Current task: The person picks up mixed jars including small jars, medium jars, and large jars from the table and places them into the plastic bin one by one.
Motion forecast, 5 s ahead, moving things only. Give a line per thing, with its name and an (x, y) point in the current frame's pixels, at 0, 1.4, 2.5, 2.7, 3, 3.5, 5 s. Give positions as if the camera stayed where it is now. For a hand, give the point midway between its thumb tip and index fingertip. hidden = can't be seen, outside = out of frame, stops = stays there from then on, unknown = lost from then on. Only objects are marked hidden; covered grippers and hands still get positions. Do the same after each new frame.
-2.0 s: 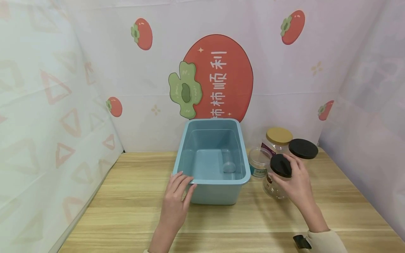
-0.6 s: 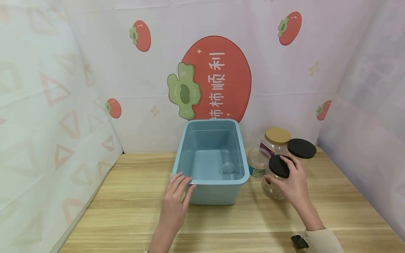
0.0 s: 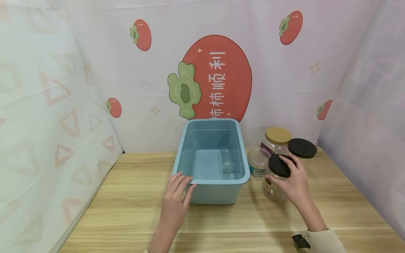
clear plastic jar with black lid and small label: (277, 179) (277, 176) (278, 173) (278, 172) (280, 172) (283, 170) (286, 163)
right hand: (275, 168) (274, 165) (273, 163) (272, 161) (274, 160) (276, 158) (275, 150)

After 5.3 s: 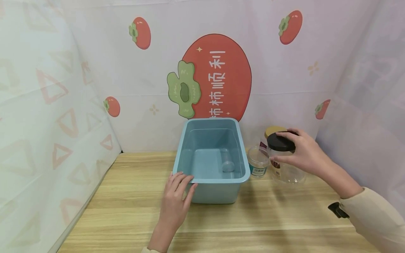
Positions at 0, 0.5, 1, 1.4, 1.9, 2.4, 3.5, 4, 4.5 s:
clear plastic jar with black lid and small label: (285, 160) (286, 157) (285, 155) (285, 154) (284, 152) (283, 150) (281, 146) (279, 145) (276, 143)
right hand: (275, 148) (275, 145) (275, 143) (274, 142) (274, 141) (273, 139) (270, 134) (268, 131) (265, 129)

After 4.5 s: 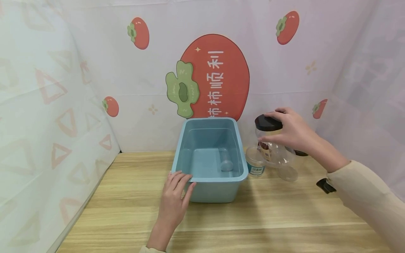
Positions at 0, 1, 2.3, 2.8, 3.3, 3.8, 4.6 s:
clear plastic jar with black lid and small label: (273, 142) (269, 138) (263, 133) (259, 132) (256, 132) (253, 131) (245, 129)
right hand: (263, 128) (259, 124) (252, 120) (248, 119) (244, 118) (240, 117) (233, 117)

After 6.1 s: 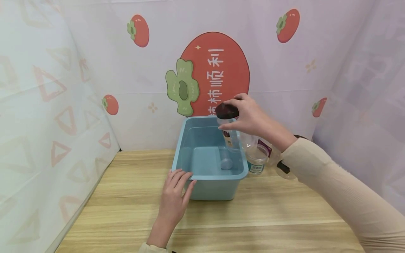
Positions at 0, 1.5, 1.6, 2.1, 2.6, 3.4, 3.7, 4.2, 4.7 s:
clear plastic jar with black lid and small label: (235, 128) (225, 129) (224, 129) (222, 130) (220, 130) (218, 131) (217, 131) stops
right hand: (222, 116) (214, 116) (214, 117) (209, 117) (207, 118) (204, 119) (203, 120) (201, 121) (199, 122)

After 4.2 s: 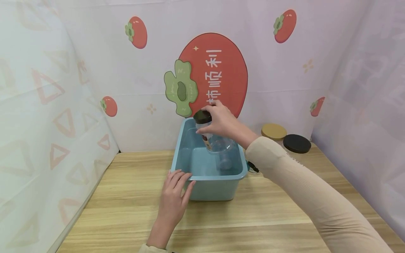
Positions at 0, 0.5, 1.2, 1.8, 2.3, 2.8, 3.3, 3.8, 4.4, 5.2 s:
clear plastic jar with black lid and small label: (214, 132) (213, 133) (211, 136) (208, 163) stops
right hand: (199, 121) (198, 122) (197, 125) (195, 124) (203, 123) (206, 123) (208, 125) (213, 127) (217, 130) (225, 133)

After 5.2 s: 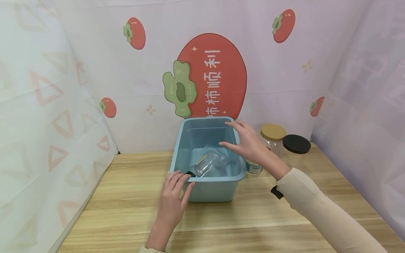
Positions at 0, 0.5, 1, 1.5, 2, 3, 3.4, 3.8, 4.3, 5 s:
right hand: (224, 134) (229, 137) (236, 139) (244, 140) (250, 143) (265, 145) (272, 145) (277, 146) (282, 147) (288, 146)

